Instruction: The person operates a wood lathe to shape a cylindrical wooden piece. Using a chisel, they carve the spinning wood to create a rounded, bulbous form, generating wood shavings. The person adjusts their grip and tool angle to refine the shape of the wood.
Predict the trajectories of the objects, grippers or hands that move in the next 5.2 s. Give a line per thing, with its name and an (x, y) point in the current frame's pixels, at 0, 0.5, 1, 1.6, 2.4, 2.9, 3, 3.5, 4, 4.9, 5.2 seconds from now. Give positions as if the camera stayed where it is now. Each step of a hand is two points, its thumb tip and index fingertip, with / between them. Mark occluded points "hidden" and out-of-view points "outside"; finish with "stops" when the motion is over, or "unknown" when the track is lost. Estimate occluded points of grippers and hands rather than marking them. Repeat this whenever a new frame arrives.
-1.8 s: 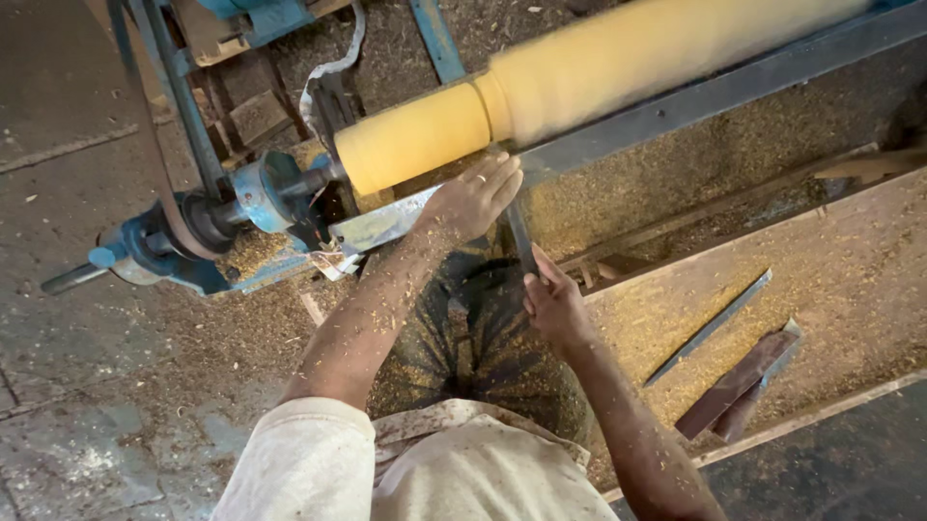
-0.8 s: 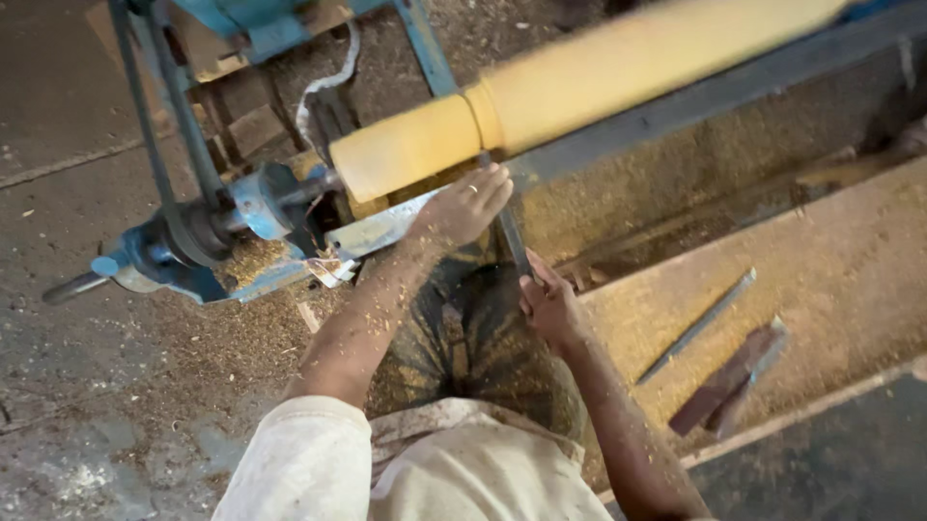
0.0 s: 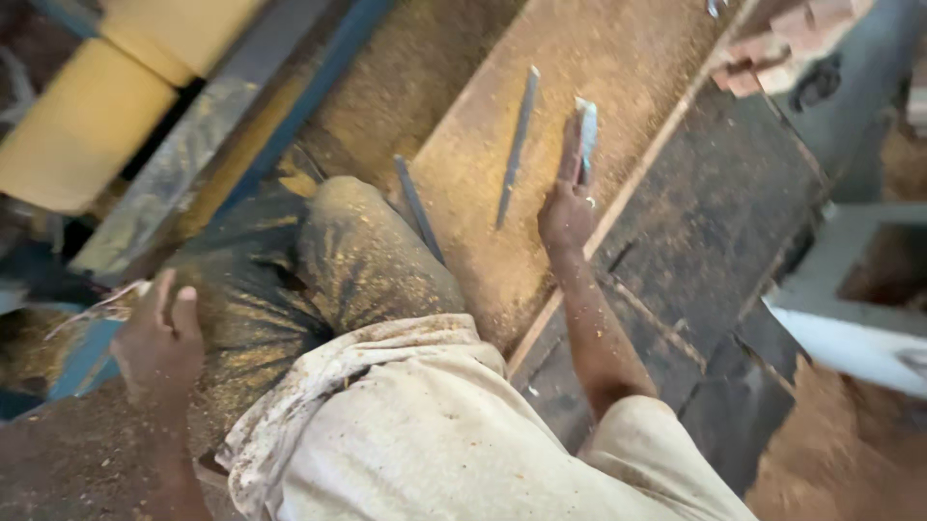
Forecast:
narrow steel chisel with pointed tang: (517, 145) (542, 135) (293, 198) (240, 164) (237, 160) (237, 164) (235, 165) (231, 166) (229, 159) (234, 165) (231, 172)
left hand: (184, 291)/(168, 272) (190, 260)/(143, 243) (309, 166)/(291, 127) (247, 156)/(248, 112) (244, 151)/(242, 108) (246, 156)/(241, 113) (246, 158)/(238, 113) (247, 148)/(231, 106) (240, 149)/(235, 102) (241, 152)/(236, 109) (253, 149)/(233, 109)
right hand: (549, 191)/(552, 194) (540, 151)/(545, 157) (353, 241)/(352, 226) (284, 200)/(285, 173) (276, 195)/(279, 170) (267, 200)/(273, 167) (262, 200)/(267, 167) (262, 200)/(267, 168) (261, 190)/(266, 160) (262, 196)/(266, 163) (258, 203)/(267, 169)

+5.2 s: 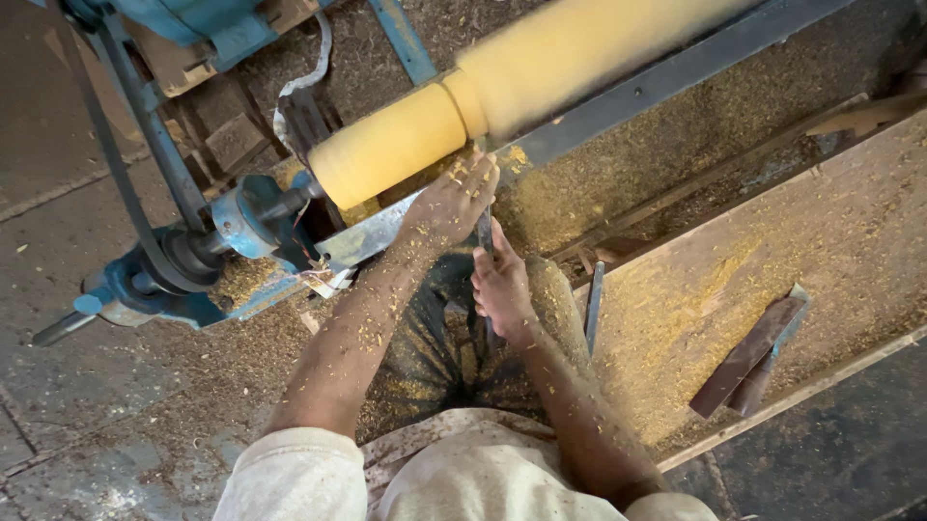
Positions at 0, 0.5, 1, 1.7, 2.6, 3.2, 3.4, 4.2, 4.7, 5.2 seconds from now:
narrow steel chisel with pointed tang: (485, 234) (479, 238) (499, 232) (524, 218) (501, 225) (482, 228) (492, 221) (510, 213) (502, 218) (485, 224)
left hand: (490, 201)/(493, 163) (493, 202)/(489, 166) (462, 193)/(450, 171) (477, 179)/(487, 148) (478, 200)/(490, 166) (482, 196)/(484, 163) (473, 203)/(485, 169) stops
right hand: (476, 254)/(491, 221) (465, 252)/(483, 218) (497, 271)/(496, 248) (534, 242)/(529, 207) (501, 241)/(497, 216) (474, 243)/(476, 215) (487, 241)/(487, 218) (522, 229)/(510, 208) (509, 235)/(501, 212) (482, 243)/(481, 218)

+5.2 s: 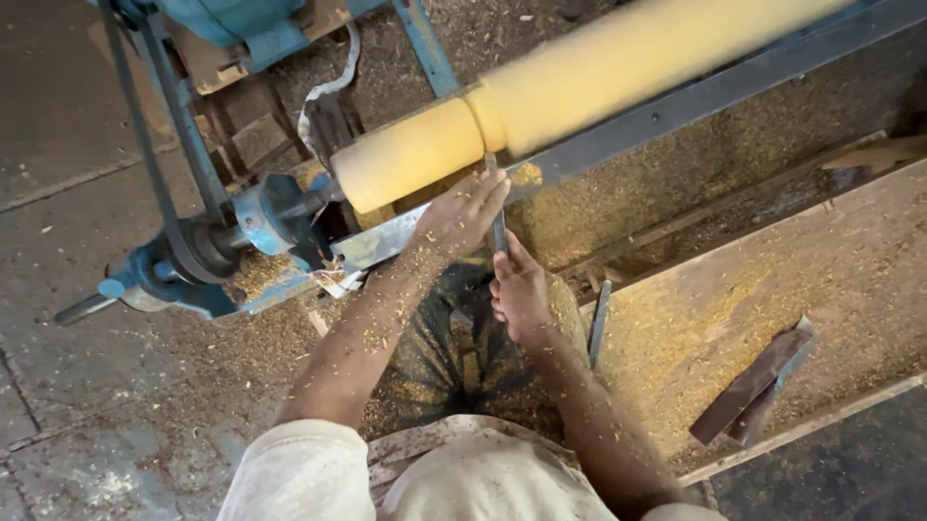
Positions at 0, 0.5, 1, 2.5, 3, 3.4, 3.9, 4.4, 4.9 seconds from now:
wide flat steel chisel: (598, 327) (598, 327) (598, 327) (530, 250) (521, 243) (517, 243) (518, 239) (528, 241) (520, 241)
narrow steel chisel with pointed tang: (498, 234) (611, 262) (663, 352) stops
left hand: (485, 213)/(503, 180) (452, 239)/(442, 221) (425, 298)/(410, 277) (488, 226)/(505, 188) (491, 212)/(506, 178) (491, 210)/(506, 176) (491, 211)/(506, 177) (497, 212)/(506, 177) (500, 213)/(504, 176)
right hand: (497, 253)/(497, 229) (609, 308)/(619, 282) (597, 386)/(610, 381) (554, 281)/(541, 258) (535, 284)/(528, 257) (529, 283)/(525, 256) (529, 283)/(524, 256) (548, 279)/(540, 256) (536, 281)/(528, 255)

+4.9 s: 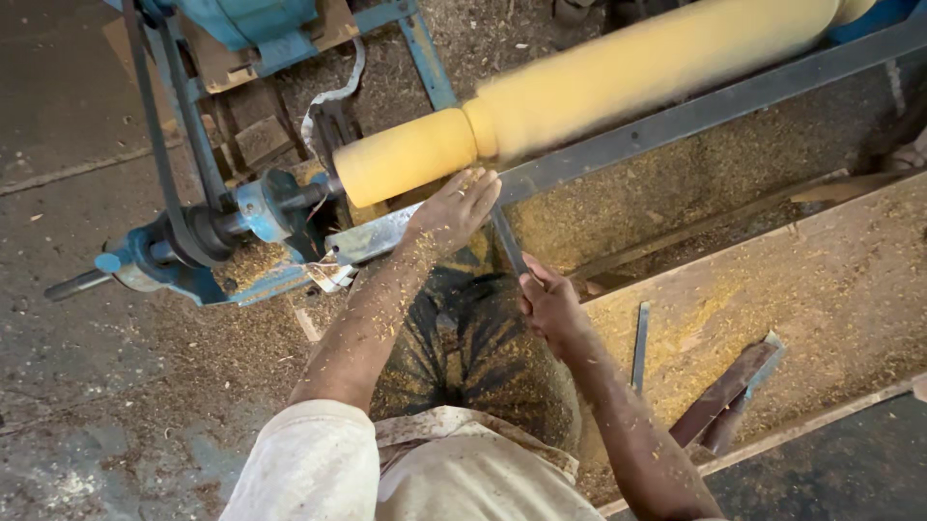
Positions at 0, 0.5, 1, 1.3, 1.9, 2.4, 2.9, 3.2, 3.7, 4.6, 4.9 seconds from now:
wide flat steel chisel: (508, 243) (503, 243) (519, 239) (519, 242) (509, 243) (501, 243) (499, 241) (514, 245) (509, 247) (508, 252) (559, 267)
left hand: (491, 216)/(495, 181) (489, 216)/(493, 177) (482, 219)/(495, 191) (483, 218)/(497, 188) (482, 214)/(496, 185) (479, 210)/(495, 180) (480, 210)/(493, 178) (488, 216)/(493, 188) (483, 213)/(492, 185) (500, 235)/(517, 212) (540, 286)/(531, 289)
right hand: (523, 279)/(516, 256) (512, 274)/(511, 251) (543, 276)/(534, 261) (540, 274)/(530, 256) (526, 278)/(519, 257) (515, 275)/(508, 253) (513, 276)/(509, 252) (532, 281)/(523, 257) (525, 279)/(518, 257) (510, 287)/(507, 263) (518, 322)/(516, 297)

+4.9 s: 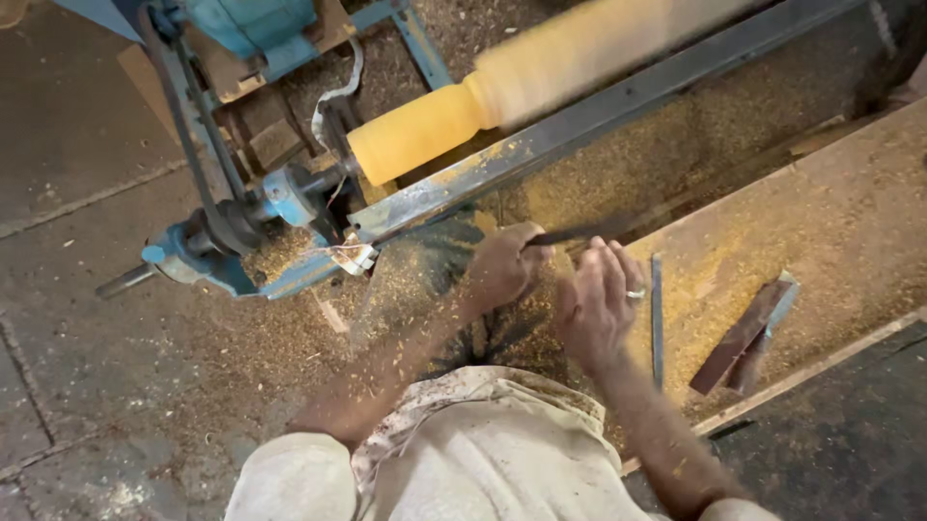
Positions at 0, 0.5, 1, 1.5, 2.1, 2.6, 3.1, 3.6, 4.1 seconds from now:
wide flat steel chisel: (568, 234) (492, 232) (491, 228) (493, 228) (521, 221) (521, 217) (524, 213) (499, 218) (483, 231)
left hand: (551, 244)/(543, 249) (487, 197)/(503, 169) (500, 192)/(500, 160) (500, 189)/(502, 160) (496, 181)/(510, 156) (496, 180)/(505, 152) (489, 178)/(503, 150) (498, 182)/(497, 157) (502, 186)/(492, 153)
right hand: (533, 275)/(529, 251) (490, 264)/(490, 243) (486, 257)/(497, 230) (488, 250)/(495, 222) (527, 247)/(524, 221) (528, 247)/(526, 221) (535, 235)/(535, 210) (511, 238)/(520, 248) (475, 257)/(493, 226)

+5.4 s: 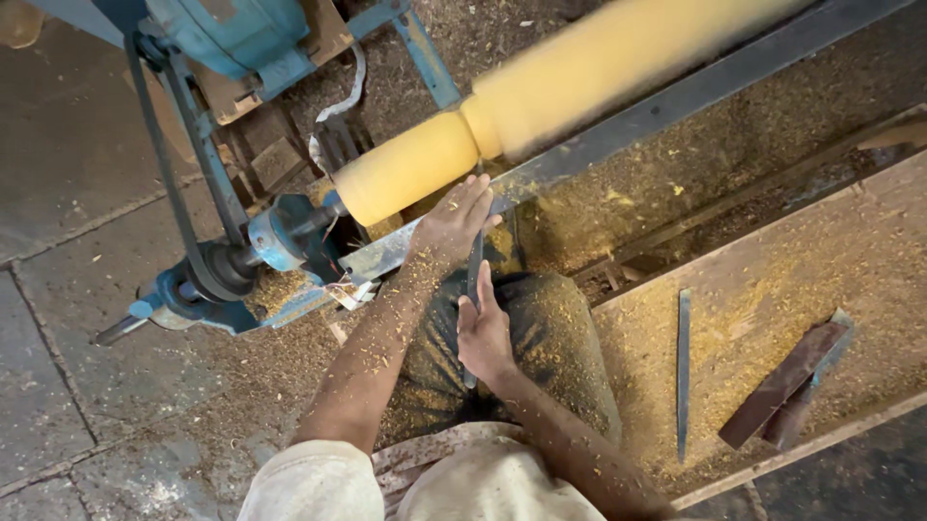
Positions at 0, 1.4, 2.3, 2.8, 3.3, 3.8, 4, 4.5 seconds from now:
wide flat steel chisel: (475, 266) (601, 360) stops
narrow steel chisel with pointed tang: (682, 373) (642, 351) (523, 226) (507, 238) (490, 254) (466, 271) (448, 276) (427, 274)
left hand: (497, 221)/(486, 189) (402, 301)/(405, 286) (497, 225)/(519, 185) (501, 225)/(511, 186) (499, 220)/(507, 188) (495, 214)/(501, 188) (490, 213)/(497, 188) (475, 220)/(489, 199)
right hand: (463, 299)/(486, 260) (646, 360)/(639, 358) (560, 265)/(554, 236) (538, 271)/(539, 242) (519, 284)/(522, 256) (490, 284)/(498, 257) (472, 283)/(485, 254) (447, 276)/(467, 245)

